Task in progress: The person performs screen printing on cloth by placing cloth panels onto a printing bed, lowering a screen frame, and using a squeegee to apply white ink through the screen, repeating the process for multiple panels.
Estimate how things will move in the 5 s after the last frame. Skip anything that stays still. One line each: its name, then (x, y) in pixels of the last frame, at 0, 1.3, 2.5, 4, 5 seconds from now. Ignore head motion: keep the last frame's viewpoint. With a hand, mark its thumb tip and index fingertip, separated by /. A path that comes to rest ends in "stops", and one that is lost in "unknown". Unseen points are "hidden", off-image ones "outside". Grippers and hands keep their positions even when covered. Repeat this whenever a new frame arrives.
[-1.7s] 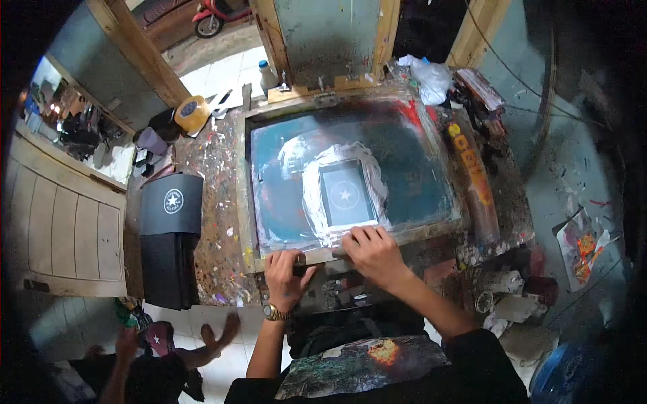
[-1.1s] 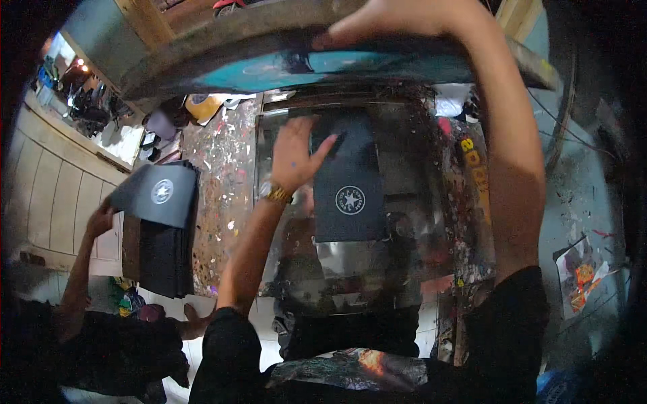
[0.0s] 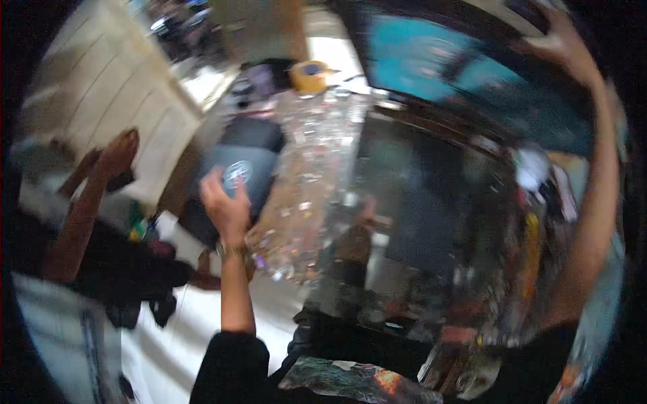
wooden screen printing frame with blue mesh: (475, 76) (433, 214) (425, 206) stops
small wooden squeegee: (528, 14) (426, 265) (424, 177) (438, 180) (409, 254)
left hand: (236, 178)/(219, 168) (363, 279)/(359, 256) (363, 280)/(356, 262) stops
right hand: (529, 40)/outside (427, 275)/(434, 255) (423, 185)/(429, 170) (433, 182)/(444, 171) (415, 254)/(414, 248)

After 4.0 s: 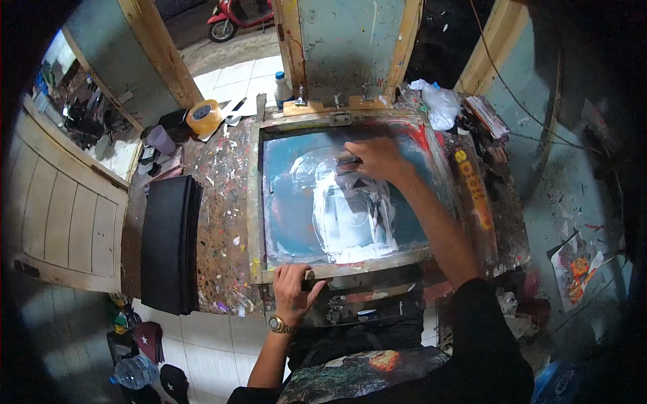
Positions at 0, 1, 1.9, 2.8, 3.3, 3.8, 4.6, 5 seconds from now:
wooden screen printing frame with blue mesh: (354, 194) (351, 192) (355, 194) (364, 156) (350, 65) (316, 54) (355, 73) (362, 191)
small wooden squeegee: (352, 162) (351, 240) (343, 162) (363, 155) (361, 63) outside (343, 16) (353, 229)
black cloth panel: (338, 188) (338, 188) (338, 188) (338, 188) (346, 191) (163, 220) (79, 281) (79, 281)
left hand: (323, 279)/(308, 267) (321, 281)/(306, 269) (322, 279)/(308, 268) (300, 191)/(266, 172) (325, 155)/(309, 141) (134, 231)/(120, 241) (325, 237)/(302, 190) (325, 276)/(301, 254)
right hand: (348, 166)/(355, 151) (357, 238)/(354, 233) (344, 171)/(342, 159) (358, 188)/(351, 115) (334, 32)/outside (320, 31)/outside (343, 77)/outside (347, 239)/(352, 214)

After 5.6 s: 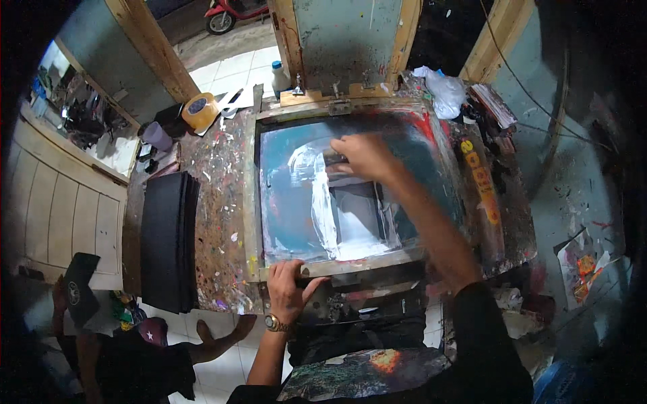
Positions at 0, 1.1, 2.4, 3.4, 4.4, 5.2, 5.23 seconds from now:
wooden screen printing frame with blue mesh: (354, 187) (358, 189) (344, 31) (346, 41) (356, 188) (350, 184) (345, 185)
small wooden squeegee: (340, 161) (352, 257) hidden hidden (352, 231) (356, 158) (351, 152)
black cloth panel: hidden hidden (296, 175) (180, 227) (180, 227) hidden hidden
left hand: (322, 280)/(301, 264) (320, 276)/(301, 264) (257, 149)/(244, 144) (329, 240)/(315, 201) (318, 280)/(298, 261) (328, 275)/(310, 261) (326, 275)/(309, 261)
right hand: (333, 171)/(339, 152) (347, 257)/(351, 250) (366, 1)/outside outside (349, 232)/(350, 218) (347, 168)/(357, 155) (344, 164)/(354, 151)

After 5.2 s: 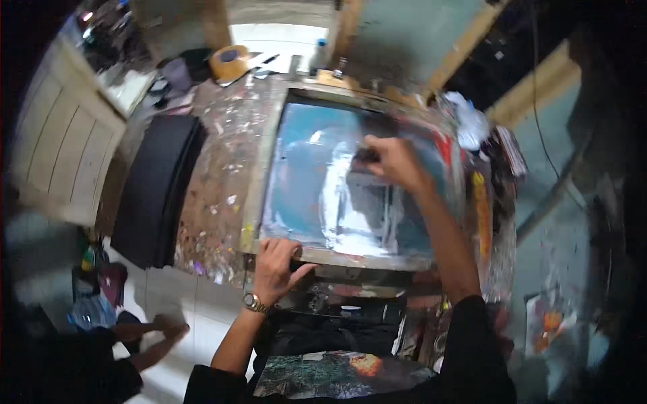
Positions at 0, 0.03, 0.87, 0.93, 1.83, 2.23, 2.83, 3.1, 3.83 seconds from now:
wooden screen printing frame with blue mesh: (356, 180) (350, 180) (323, 187) (316, 182) (400, 43) (407, 40) (415, 37) (408, 63) (364, 183)
small wooden squeegee: (368, 157) (364, 149) (359, 247) (371, 231) hidden hidden hidden hidden (350, 234)
black cloth panel: hidden hidden hidden hidden (309, 154) (139, 188) (152, 187) stops
left hand: (311, 266)/(298, 248) (310, 265)/(296, 248) (315, 262)/(292, 238) (322, 250)/(293, 220) (278, 120)/(267, 110) (117, 173)/(102, 180) (315, 226)/(313, 183) (313, 229)/(305, 179) (302, 267)/(292, 246)
right hand: (357, 164)/(369, 154) (354, 159)/(367, 149) (356, 271)/(366, 231) (365, 256)/(377, 205) (421, 14)/outside unknown

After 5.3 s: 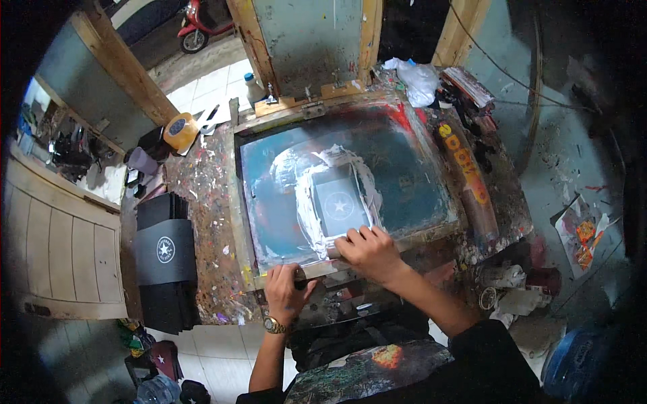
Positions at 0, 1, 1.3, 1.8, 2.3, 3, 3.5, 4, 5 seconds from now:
wooden screen printing frame with blue mesh: (344, 187) (297, 49) (281, 40) (282, 42) (280, 40) (308, 36) (343, 167) (338, 188) (328, 186)
small wooden squeegee: (344, 249) (304, 25) outside outside outside (328, 88) (343, 220) (342, 235) (318, 154)
black cloth panel: hidden (333, 183) (330, 181) (163, 272) (159, 292) (181, 281) (181, 281) (181, 281) hidden
left hand: (314, 280)/(298, 269) (313, 148)/(289, 130) (311, 143)/(297, 133) (137, 276)/(131, 278) (134, 296)/(120, 310) (320, 238)/(306, 200) (300, 259)/(252, 217) (312, 282)/(292, 259) (315, 281)/(295, 265)
right hand: (339, 253)/(345, 246) (275, 17)/outside outside outside outside outside (327, 239)/(337, 193) (347, 237)/(340, 219) (316, 168)/(320, 149)

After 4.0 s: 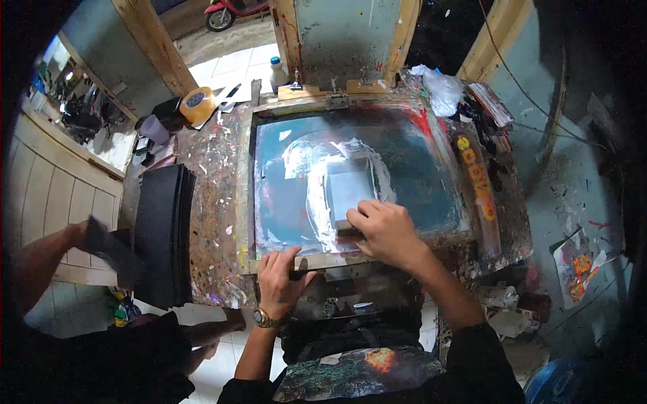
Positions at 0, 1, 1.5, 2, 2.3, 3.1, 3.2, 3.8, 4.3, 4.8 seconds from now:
wooden screen printing frame with blue mesh: (354, 182) (343, 179) (343, 181) (333, 159) (333, 45) (330, 30) (331, 28) (338, 24) (329, 27) (323, 26)
small wooden squeegee: (352, 229) (339, 145) (352, 243) (359, 201) hidden hidden hidden hidden outside hidden
maroon cloth panel: hidden hidden hidden hidden (344, 176) (342, 177) (341, 177) (336, 170) (159, 227) (168, 233)
left hand: (313, 273)/(298, 246) (317, 272)/(299, 253) (316, 273)/(300, 253) (308, 230)/(276, 199) (332, 140)/(313, 120) (328, 129)/(307, 116) (326, 129)/(306, 114) (301, 123)/(297, 113) (109, 243)/(94, 255) (320, 226)/(311, 187)
right hand: (356, 232)/(352, 213) (334, 159)/(341, 141) (345, 242)/(355, 236) (354, 226)/(365, 166) (340, 14)/outside outside outside outside outside outside

